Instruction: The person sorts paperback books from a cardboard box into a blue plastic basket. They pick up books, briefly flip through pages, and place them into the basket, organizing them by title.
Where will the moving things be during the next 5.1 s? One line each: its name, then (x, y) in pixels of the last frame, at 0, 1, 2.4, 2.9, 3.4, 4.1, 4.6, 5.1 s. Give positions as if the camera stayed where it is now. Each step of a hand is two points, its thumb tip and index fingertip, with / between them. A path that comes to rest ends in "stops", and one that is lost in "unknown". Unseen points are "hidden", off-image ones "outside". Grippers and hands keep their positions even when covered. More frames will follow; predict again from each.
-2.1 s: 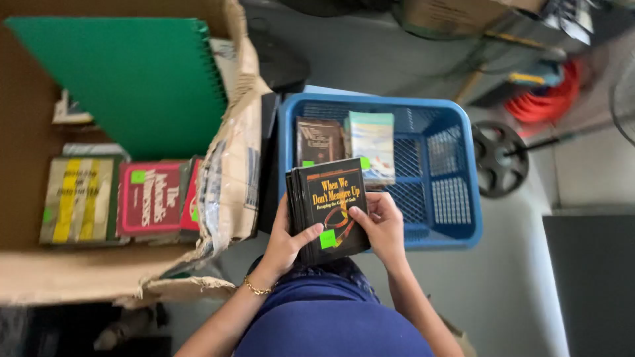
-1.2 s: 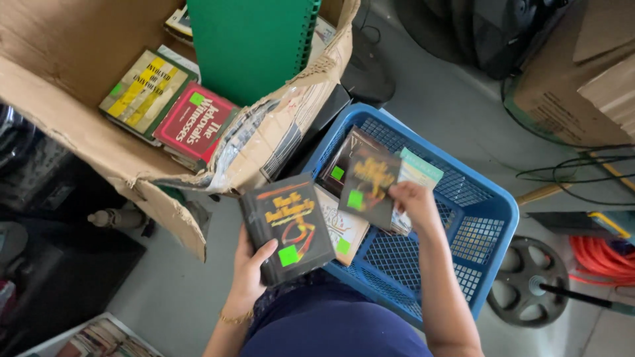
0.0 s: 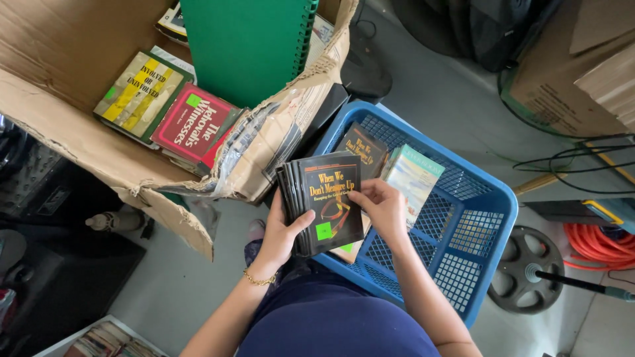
stack of black booklets: (317, 205) (307, 228) (305, 222) (305, 223) (307, 224) (305, 216) (324, 214) (321, 213)
black booklet with green sticker: (332, 203) (349, 165) hidden hidden hidden hidden hidden hidden
black booklet with green sticker: hidden (313, 226) (354, 164) stops
black booklet with green sticker: hidden hidden (309, 221) (309, 223) (311, 223) (307, 220) (326, 220) (325, 221)
left hand: (318, 215)/(291, 178) (296, 243)/(283, 208) (298, 231)/(280, 202) (297, 232)/(279, 204) (302, 233)/(285, 204) (288, 223)/(273, 202) (306, 222)/(291, 194) (301, 222)/(289, 197)
right hand: (345, 195)/(354, 188) (363, 153)/(365, 135) (377, 159)/(383, 158) (328, 167)/(343, 138) (334, 152)/(351, 126) (328, 219)/(340, 198) (352, 224)/(361, 212) (351, 226)/(358, 221)

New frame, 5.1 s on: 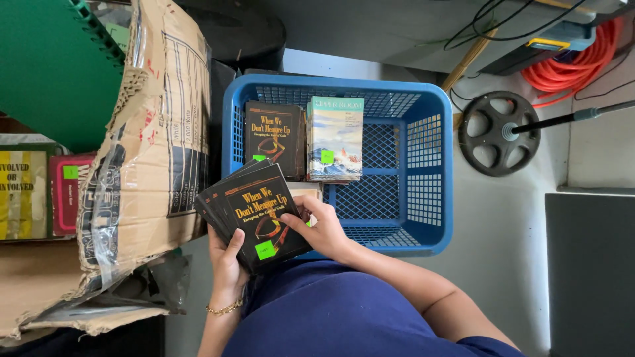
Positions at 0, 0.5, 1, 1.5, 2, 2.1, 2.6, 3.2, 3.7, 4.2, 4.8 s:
stack of black booklets: (251, 215) (238, 229) (235, 228) (240, 236) (240, 241) (239, 241) (241, 242) (285, 188) (305, 187) (299, 168) (279, 177)
black booklet with green sticker: (264, 217) (245, 235) (247, 228) (275, 130) (268, 139) (263, 132) stops
black booklet with green sticker: hidden hidden hidden (240, 241) (238, 247) (237, 247) (242, 246) (301, 193) (328, 193) (320, 173) (295, 182)
left hand: (240, 230)/(219, 210) (227, 248)/(214, 223) (217, 248)/(208, 227) (226, 254)/(208, 230) (226, 260)/(209, 238) (225, 260)/(209, 238) (224, 260)/(209, 237) (271, 196)/(260, 168) (295, 189)/(292, 165) (312, 186)/(286, 138) (290, 201)/(255, 152)
right hand: (279, 217)/(285, 208) (270, 237)/(274, 226) (274, 227)/(272, 214) (298, 138)/(302, 136) (277, 140)/(289, 116) (281, 141)/(275, 115) (237, 149)/(238, 110) (338, 141)/(322, 144) (348, 189)/(352, 178) (350, 166)/(347, 157) (327, 159)/(322, 149)

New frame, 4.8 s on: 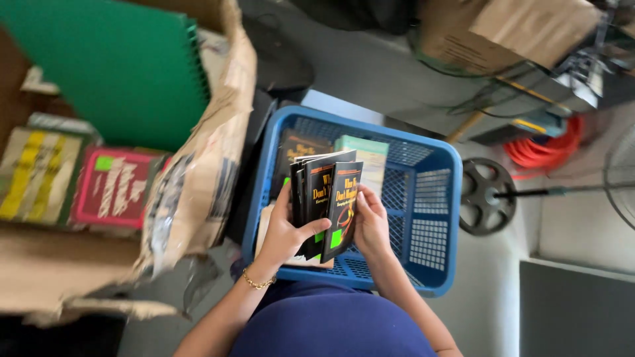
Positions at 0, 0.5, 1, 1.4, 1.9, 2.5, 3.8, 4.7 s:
stack of black booklets: (317, 203) (272, 235) (234, 251) (255, 256) (269, 256) (275, 240) (274, 237) (282, 223)
black booklet with green sticker: (343, 208) (306, 232) (317, 168) (297, 169) (302, 166) (302, 166) hidden hidden
black booklet with green sticker: hidden (277, 239) (259, 253) (278, 260) (290, 263) (298, 244) (308, 170) (301, 163)
black booklet with green sticker: hidden hidden hidden hidden hidden hidden (278, 235) (295, 218)
left hand: (331, 225)/(305, 176) (280, 245)/(246, 217) (235, 273)/(195, 249) (253, 274)/(226, 253) (265, 273)/(237, 246) (273, 254)/(233, 229) (273, 246)/(239, 222) (262, 224)/(250, 204)
right hand: (360, 194)/(357, 184) (313, 209)/(301, 202) (329, 165)/(328, 155) (311, 162)/(328, 124) (279, 171)/(280, 153) (298, 141)/(293, 143) (318, 146)/(322, 138) (301, 172)/(299, 166)

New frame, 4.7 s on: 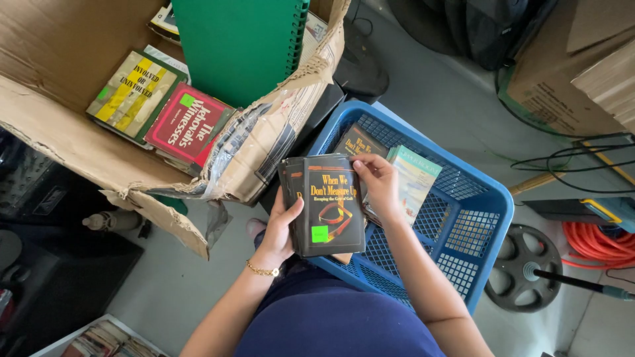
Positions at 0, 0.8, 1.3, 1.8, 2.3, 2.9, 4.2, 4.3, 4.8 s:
stack of black booklets: (319, 205) (289, 207) (280, 217) (305, 219) (303, 210) (307, 211) (302, 226) (302, 225) (306, 222)
black booklet with green sticker: (333, 204) (331, 222) (361, 165) (354, 162) hidden hidden hidden hidden hidden
black booklet with green sticker: hidden (301, 202) (302, 220) (324, 223) (366, 169) (354, 166) hidden hidden hidden
black booklet with green sticker: hidden hidden hidden hidden (315, 211) (317, 210) (354, 166) (352, 165) (365, 153)
left hand: (302, 200)/(296, 179) (299, 209)/(264, 188) (283, 225)/(239, 199) (303, 222)/(268, 192) (302, 209)/(269, 184) (308, 209)/(276, 184) (292, 224)/(272, 201) (291, 224)/(273, 202) (296, 219)/(276, 196)
right hand: (352, 163)/(352, 157) (340, 191)/(341, 172) (373, 152)/(392, 143) (361, 147)/(374, 131) (386, 147)/(390, 143) (355, 143)/(367, 139) (371, 146)/(376, 134) (370, 143)/(375, 133) (325, 162)/(332, 156)

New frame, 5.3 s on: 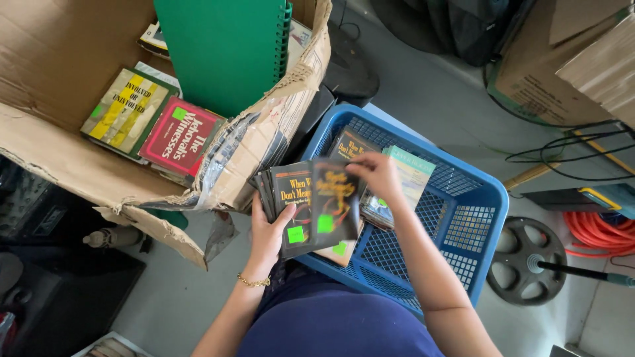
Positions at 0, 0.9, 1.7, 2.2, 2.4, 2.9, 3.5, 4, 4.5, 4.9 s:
stack of black booklets: (290, 208) (304, 213) (303, 206) (305, 212) (296, 218) (294, 223) (299, 224) (298, 221) (301, 198) (293, 207)
black booklet with green sticker: (334, 201) (350, 165) (354, 151) hidden hidden hidden hidden hidden hidden hidden
black booklet with green sticker: (295, 206) (306, 211) (318, 203) (350, 182) (361, 157) (343, 169) (349, 149) stops
black booklet with green sticker: hidden hidden hidden (309, 212) (300, 218) (297, 222) (301, 223) (300, 221) (308, 196) (326, 203)
left hand: (300, 207)/(268, 184) (298, 214)/(273, 188) (290, 208)/(267, 186) (308, 219)/(278, 189) (295, 221)/(267, 192) (288, 227)/(263, 197) (291, 227)/(268, 196) (291, 224)/(266, 195) (310, 205)/(281, 173) (314, 209)/(288, 176)
right hand: (347, 169)/(351, 160) (371, 144)/(380, 138) (331, 183)/(340, 174) (364, 157)/(373, 151) (384, 144)/(399, 128) (366, 153)/(376, 142) (326, 148)/(331, 143) (316, 174)/(320, 166) (326, 166)/(335, 153) (351, 161)/(356, 155)

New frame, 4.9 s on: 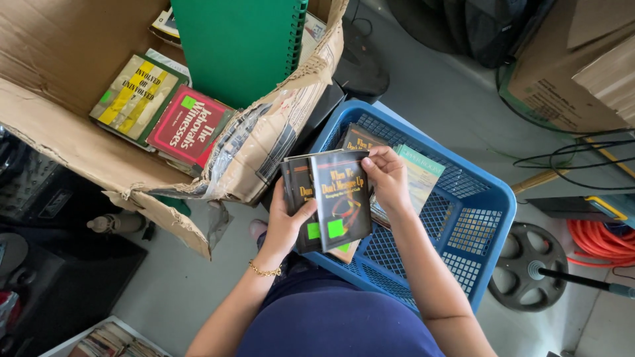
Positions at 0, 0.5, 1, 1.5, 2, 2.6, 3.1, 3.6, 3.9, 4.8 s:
stack of black booklets: (303, 202) (318, 205) (289, 203) (294, 220) (302, 223) (308, 212) stops
black booklet with green sticker: (341, 198) (347, 204) (339, 218) (358, 164) (352, 171) (341, 170) (341, 170) hidden hidden hidden
black booklet with green sticker: hidden hidden (302, 206) (308, 224) (314, 228) (321, 215) (363, 179) (356, 167) stops
left hand: (324, 205)/(298, 171) (343, 213)/(319, 172) (291, 201)/(271, 184) (287, 216)/(268, 197) (294, 218)/(276, 198) (303, 206)/(277, 183) (298, 204)/(270, 185) (297, 208)/(273, 189) (297, 209)/(274, 187) (299, 207)/(277, 184)
right hand: (362, 158)/(367, 152) (363, 160)/(361, 153) (346, 189)/(351, 183) (378, 151)/(389, 133) (342, 156)/(344, 140) (360, 133)/(348, 136) (376, 149)/(377, 145) (377, 140)/(377, 133) (377, 139)/(380, 133) (358, 152)/(360, 139)

